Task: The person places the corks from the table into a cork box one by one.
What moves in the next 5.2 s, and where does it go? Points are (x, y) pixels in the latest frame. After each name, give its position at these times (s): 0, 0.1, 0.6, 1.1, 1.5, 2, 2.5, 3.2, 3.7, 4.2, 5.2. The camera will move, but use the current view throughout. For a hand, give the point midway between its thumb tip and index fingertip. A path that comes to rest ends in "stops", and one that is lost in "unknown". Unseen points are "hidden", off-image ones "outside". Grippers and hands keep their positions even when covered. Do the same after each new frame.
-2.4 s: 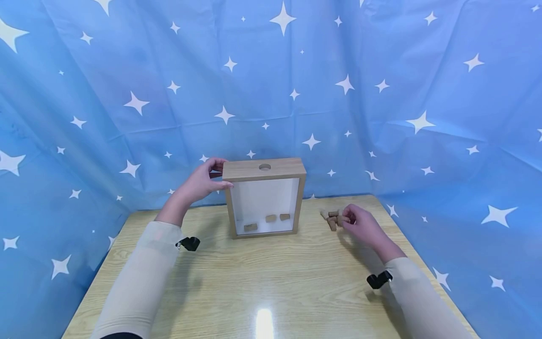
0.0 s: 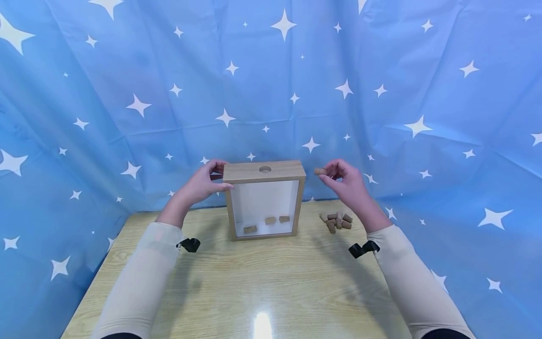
tan wine cork: (320, 171) (318, 170) (307, 163) (293, 158) (282, 158) (272, 163) (266, 167) (257, 199) (251, 222) stops
right hand: (328, 174) (326, 172) (315, 164) (302, 158) (290, 157) (279, 159) (272, 163) (272, 164) (279, 165) (310, 171) (338, 204)

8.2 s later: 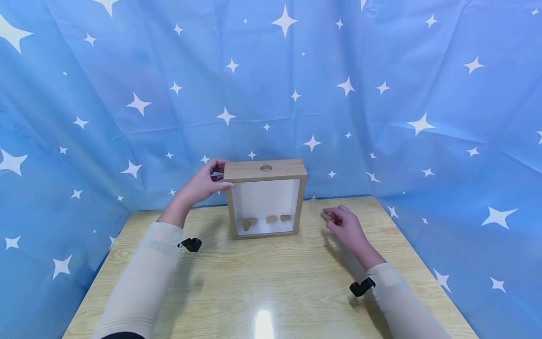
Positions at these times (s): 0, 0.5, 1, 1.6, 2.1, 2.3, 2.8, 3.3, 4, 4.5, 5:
tan wine cork: (326, 217) (324, 215) (326, 205) (326, 197) (324, 190) (323, 187) (323, 176) (319, 170) (301, 161) (285, 161) (274, 162)
right hand: (332, 216) (331, 212) (334, 204) (333, 198) (331, 191) (330, 188) (331, 178) (328, 172) (310, 163) (296, 162) (283, 161)

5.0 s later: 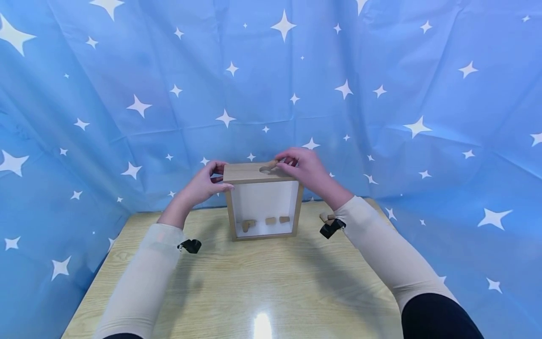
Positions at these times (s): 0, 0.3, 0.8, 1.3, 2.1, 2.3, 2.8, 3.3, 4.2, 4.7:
tan wine cork: (273, 164) (268, 165) (266, 169) (259, 188) (247, 218) stops
right hand: (282, 163) (277, 162) (273, 165) (272, 168) (307, 168) (319, 174) (339, 192) (351, 209) (352, 221) (352, 224)

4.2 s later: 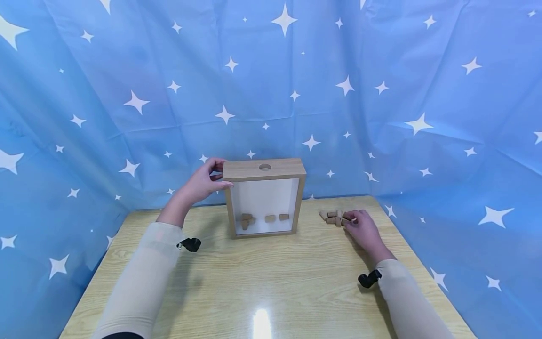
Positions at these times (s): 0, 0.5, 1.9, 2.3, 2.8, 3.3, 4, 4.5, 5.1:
tan wine cork: (346, 222) (346, 222) (338, 216) (333, 214) (330, 210) (325, 201) (323, 181) (318, 174) (305, 167)
right hand: (352, 219) (352, 222) (344, 218) (339, 216) (334, 211) (330, 202) (329, 182) (323, 175) (313, 168)

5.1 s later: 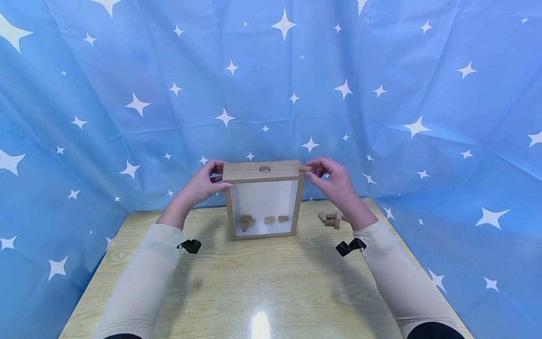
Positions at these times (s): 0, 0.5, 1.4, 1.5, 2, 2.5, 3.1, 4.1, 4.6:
tan wine cork: (305, 169) (294, 164) (273, 162) (271, 162) (266, 166) (266, 169) hidden (268, 228) (268, 228)
right hand: (312, 170) (301, 166) (280, 162) (279, 161) (273, 164) (273, 164) (273, 164) (309, 168) (332, 182)

